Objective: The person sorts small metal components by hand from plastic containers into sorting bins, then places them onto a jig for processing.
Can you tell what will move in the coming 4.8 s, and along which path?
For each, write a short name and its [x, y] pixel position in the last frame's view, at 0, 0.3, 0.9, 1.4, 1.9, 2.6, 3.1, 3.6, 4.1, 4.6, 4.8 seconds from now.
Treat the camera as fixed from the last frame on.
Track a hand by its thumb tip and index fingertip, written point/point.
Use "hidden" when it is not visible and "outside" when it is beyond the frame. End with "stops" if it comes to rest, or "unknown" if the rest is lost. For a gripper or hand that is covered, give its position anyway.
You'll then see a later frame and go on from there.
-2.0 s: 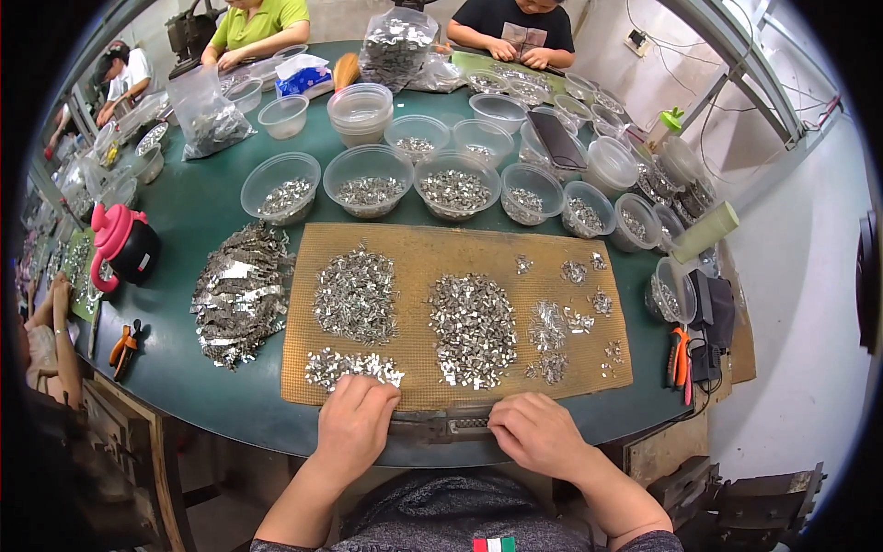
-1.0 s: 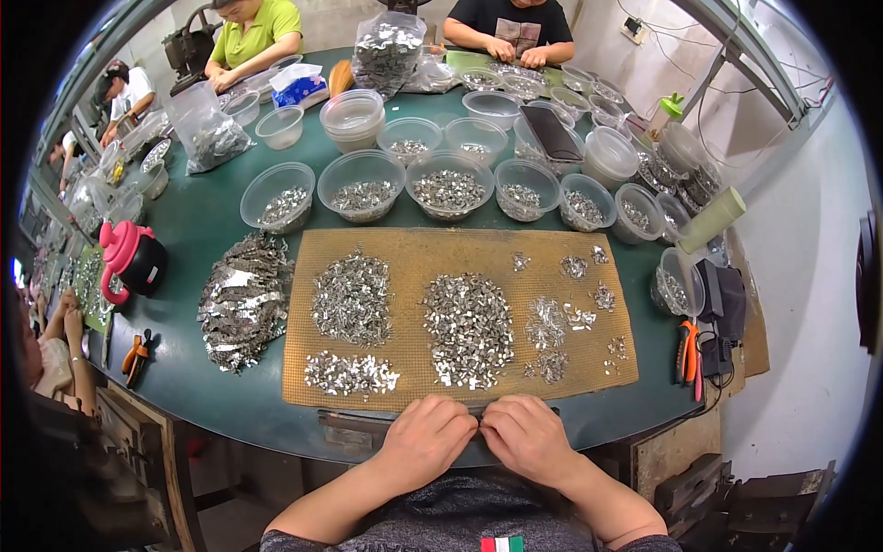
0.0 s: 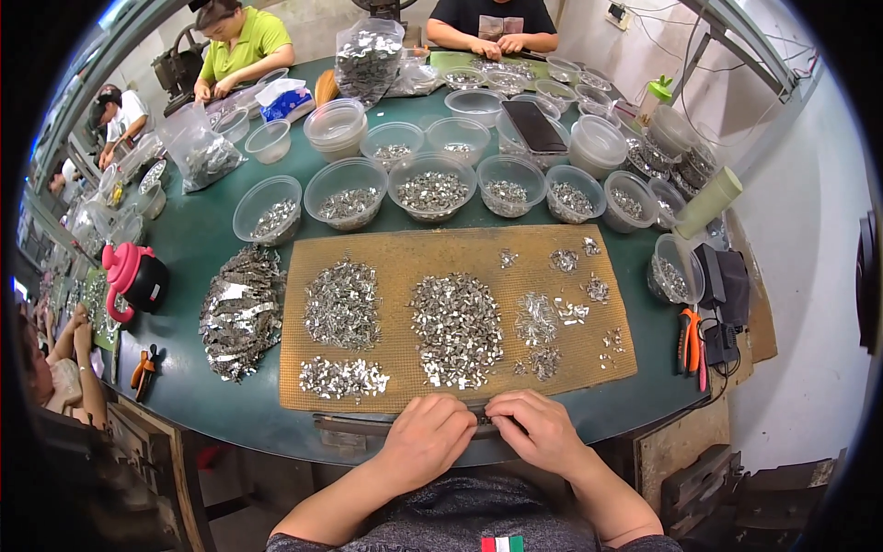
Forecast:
long dark metal jig: [437, 429] [438, 430] [407, 436] stops
left hand: [470, 430]/[473, 420] [463, 432]/[469, 423] [326, 413]/[324, 401] [329, 418]/[328, 411] [335, 414]/[328, 414] [350, 409]/[346, 407] [345, 416]/[346, 409] [341, 419]/[343, 411] [362, 453]/[359, 439] [387, 478]/[384, 469] [370, 473]/[362, 466]
right hand: [495, 418]/[492, 410] [494, 418]/[492, 410] [451, 432]/[454, 421] [374, 392]/[378, 387] [370, 395]/[374, 390] [445, 437]/[443, 431] [410, 432]/[405, 423] [368, 413]/[370, 405] [370, 444]/[372, 438] [410, 494]/[408, 484] [435, 486]/[435, 474]

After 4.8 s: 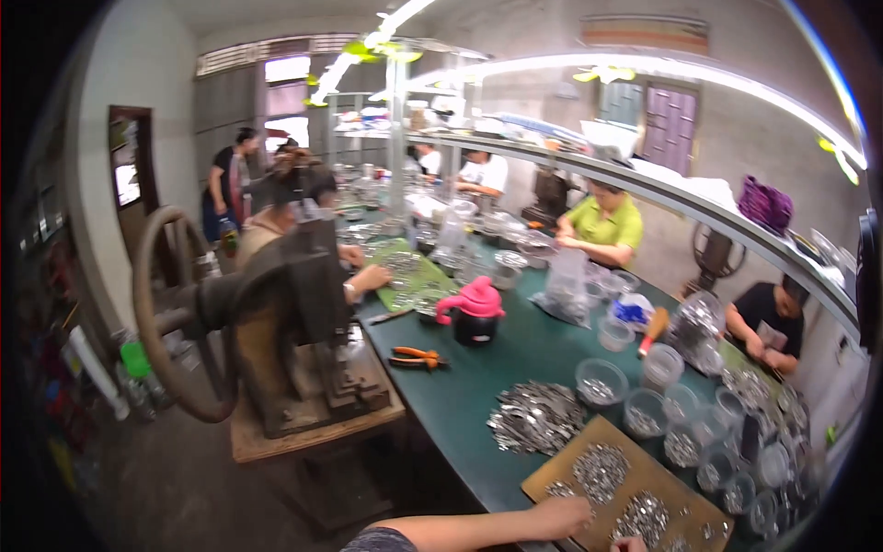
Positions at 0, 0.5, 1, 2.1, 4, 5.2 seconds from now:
left hand: [574, 527]/[575, 521] [581, 533]/[582, 526] [593, 516]/[594, 513] [606, 498]/[611, 496] outside outside
right hand: [611, 549]/[615, 543] outside outside/[634, 550] [621, 536]/[628, 531] outside outside

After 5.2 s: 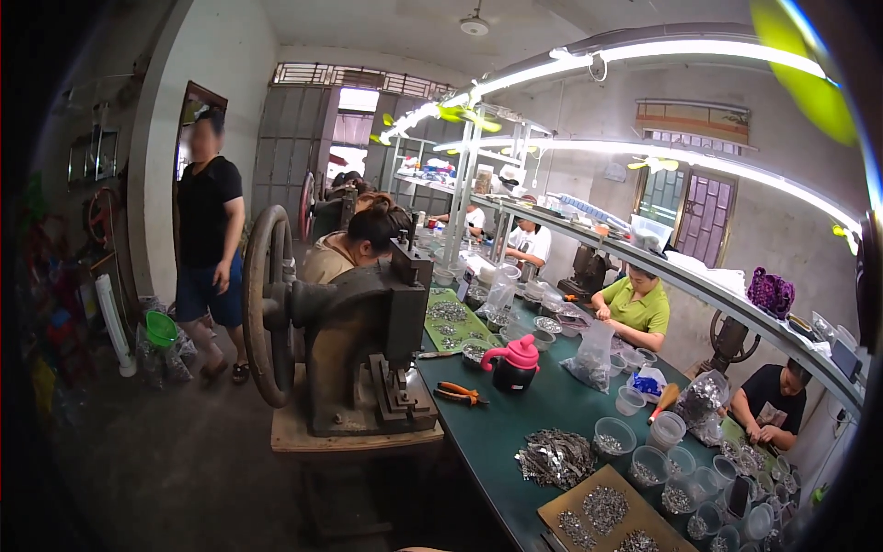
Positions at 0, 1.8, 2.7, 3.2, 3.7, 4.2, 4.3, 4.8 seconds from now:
left hand: outside outside/[647, 549] [640, 516]/[643, 513] [638, 516]/[640, 512] [635, 527]/[638, 523] [634, 530]/[638, 525] stops
right hand: outside outside/[657, 547] [657, 550]/[659, 548] outside stops

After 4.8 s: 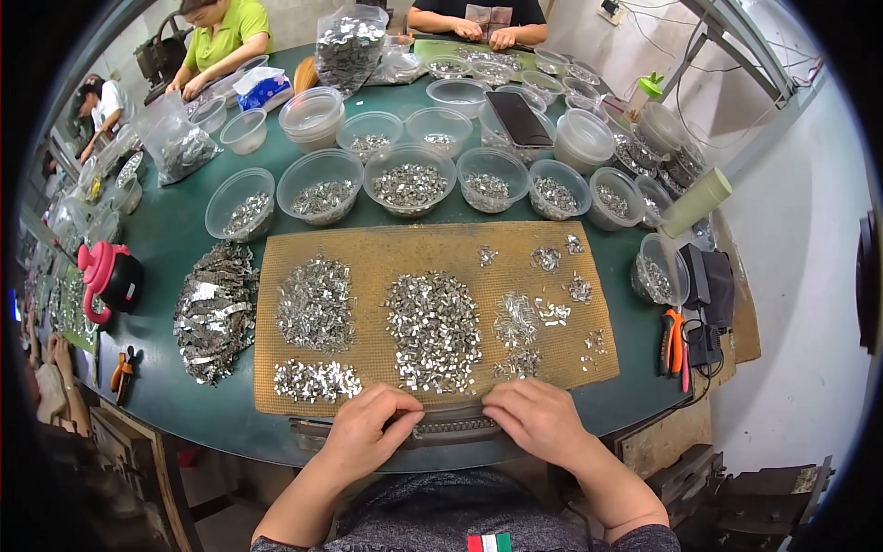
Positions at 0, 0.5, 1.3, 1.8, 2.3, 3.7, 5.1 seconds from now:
left hand: [418, 416]/[414, 407] [432, 418]/[427, 410] [465, 429]/[463, 420] [450, 416]/[453, 407] [422, 403]/[424, 394] [418, 406]/[415, 395] [456, 392]/[455, 383]
right hand: [486, 414]/[493, 406] [487, 412]/[493, 406] [477, 387]/[479, 382] [486, 419]/[490, 411] [487, 429]/[485, 421] [467, 433]/[461, 420] [470, 395]/[479, 389]

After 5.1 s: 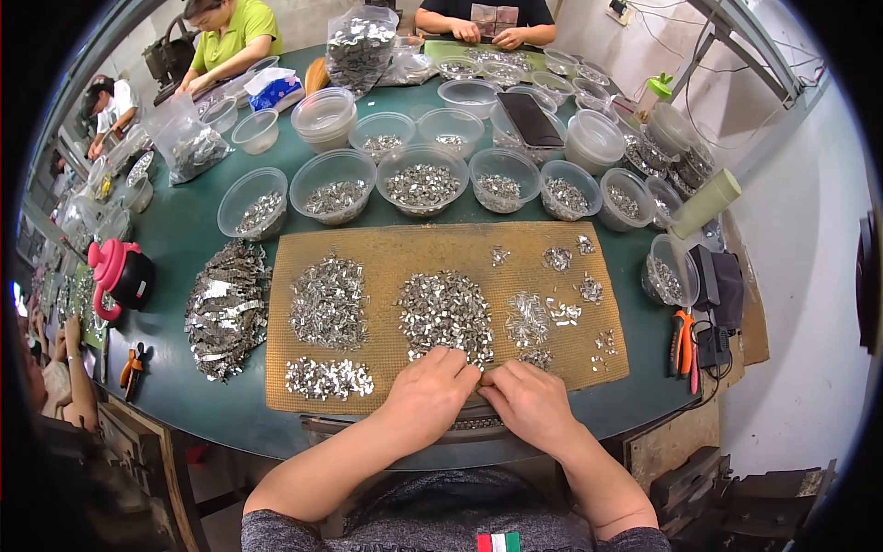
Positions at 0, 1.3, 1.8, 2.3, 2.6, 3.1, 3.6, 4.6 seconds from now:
left hand: [469, 389]/[468, 380] [431, 417]/[428, 408] [456, 427]/[454, 420] [448, 401]/[443, 394] [447, 401]/[444, 395] [444, 400]/[436, 397] [418, 414]/[417, 405] [407, 434]/[403, 426]
right hand: [482, 392]/[491, 386] [471, 395]/[479, 390] [476, 393]/[480, 389] [474, 412]/[479, 405] [455, 433]/[457, 425] [470, 399]/[476, 393] [477, 398]/[479, 391] [464, 420]/[468, 412]

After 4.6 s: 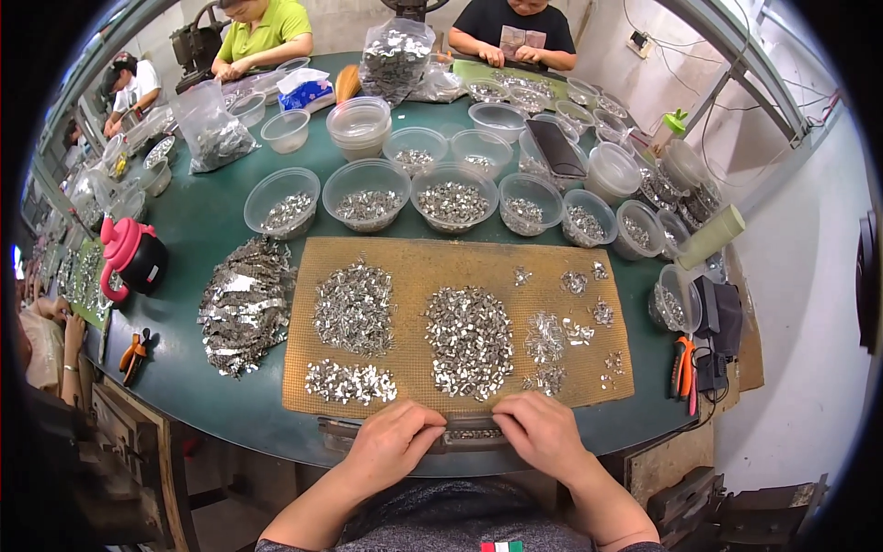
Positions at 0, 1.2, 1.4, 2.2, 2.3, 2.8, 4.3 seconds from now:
left hand: [440, 430]/[436, 422] [452, 427]/[450, 419] [450, 426]/[448, 419] [449, 428]/[447, 420] [454, 429]/[451, 419] [462, 426]/[459, 418] [375, 430]/[361, 411]
right hand: [494, 418]/[498, 411] [496, 394]/[497, 389] [497, 392]/[501, 389] [479, 433]/[480, 421] [506, 422]/[508, 412] [527, 424]/[532, 416] [541, 423]/[543, 412]

